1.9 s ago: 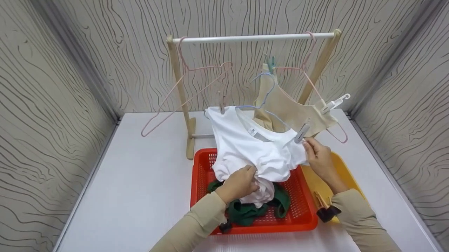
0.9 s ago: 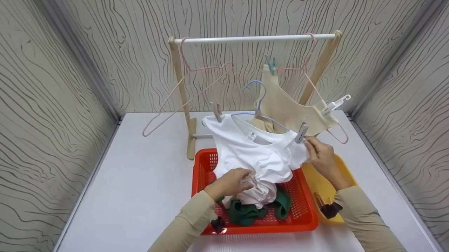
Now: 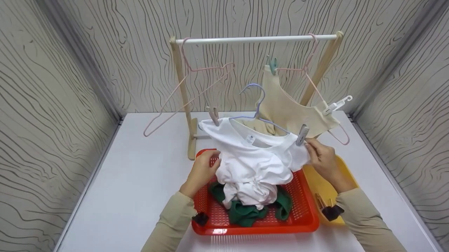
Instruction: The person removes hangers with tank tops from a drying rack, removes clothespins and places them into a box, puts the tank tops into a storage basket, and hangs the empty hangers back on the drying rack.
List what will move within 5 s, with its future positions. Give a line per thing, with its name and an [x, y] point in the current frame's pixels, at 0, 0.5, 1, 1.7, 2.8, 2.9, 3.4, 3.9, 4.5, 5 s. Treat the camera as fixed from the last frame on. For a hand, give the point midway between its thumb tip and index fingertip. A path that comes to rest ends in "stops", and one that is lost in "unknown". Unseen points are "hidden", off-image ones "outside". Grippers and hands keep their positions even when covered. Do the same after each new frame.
blue hanger: [256, 118] [255, 120] [250, 124] [248, 128] [253, 131] [255, 133] stops
gray clothespin: [302, 135] [302, 136] [298, 138] [296, 139] [300, 140] [301, 141] [302, 139] [305, 139] [307, 143] [309, 143]
pinkish-brown clothespin: [213, 116] [211, 119] [206, 126] [202, 133] [204, 135] [205, 135] [206, 138] stops
left hand: [226, 163] [213, 152] [203, 142] [209, 143] [210, 146] [211, 147] stops

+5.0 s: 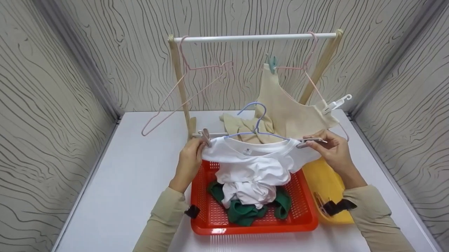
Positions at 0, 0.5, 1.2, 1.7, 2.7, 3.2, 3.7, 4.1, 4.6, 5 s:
gray clothespin: [308, 142] [312, 141] [313, 146] [320, 161] [338, 197] [343, 210] [345, 212] [344, 212] [341, 208] [341, 208]
right hand: [316, 150] [318, 149] [317, 157] [324, 170] [337, 199] [340, 208] [344, 209] [343, 211] [344, 202] [336, 192]

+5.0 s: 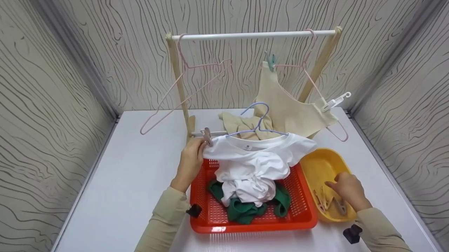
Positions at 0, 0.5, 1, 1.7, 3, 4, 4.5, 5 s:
white tank top: [252, 165] [252, 166] [252, 166] [252, 166] [246, 176] [243, 172] stops
right hand: [336, 189] [323, 183] [303, 180] [276, 173] [227, 150] [216, 139] [213, 141] [214, 143]

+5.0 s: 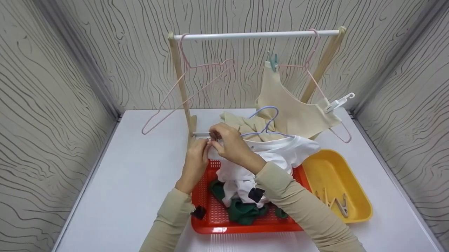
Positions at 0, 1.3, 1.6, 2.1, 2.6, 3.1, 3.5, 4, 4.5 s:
white tank top: [243, 174] [243, 173] [243, 174] [244, 179] [244, 181] [245, 176] [247, 168] [253, 166] [253, 167]
pinkish-brown clothespin: [213, 137] [214, 135] [214, 138] [220, 146] [229, 153] [243, 158] [258, 160] [277, 162] [300, 160]
right hand: [216, 143] [218, 142] [218, 143] [222, 152] [230, 160] [245, 165] [259, 167] [278, 168] [301, 167]

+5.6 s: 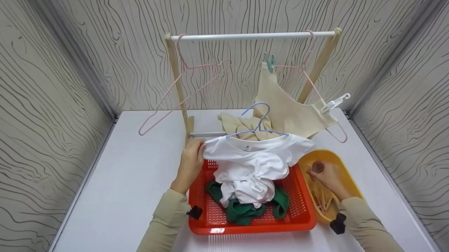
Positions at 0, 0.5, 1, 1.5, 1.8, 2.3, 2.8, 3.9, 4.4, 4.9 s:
blue hanger: [257, 130] [258, 129] [258, 129] [259, 129] [259, 129] [258, 129] [259, 129] [258, 134] [257, 134] [253, 138]
pinkish-brown clothespin: [313, 168] [309, 172] [311, 180] [313, 183] stops
right hand: [315, 175] [312, 178] [316, 184] [320, 185] [319, 183] [316, 179] [314, 174] [308, 151] [303, 151] [300, 153]

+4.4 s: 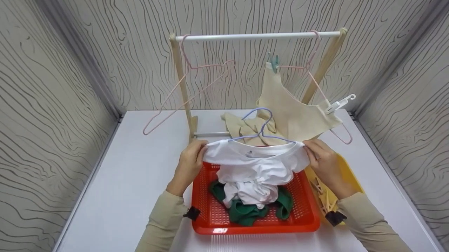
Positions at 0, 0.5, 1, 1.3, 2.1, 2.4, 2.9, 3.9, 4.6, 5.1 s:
blue hanger: [260, 135] [257, 138] [254, 138] [255, 138] [252, 137] [252, 137] [251, 136] [256, 142] stops
right hand: [307, 152] [304, 155] [314, 154] [321, 155] [328, 160] [325, 162] [312, 169] [285, 207] [293, 198] [298, 181]

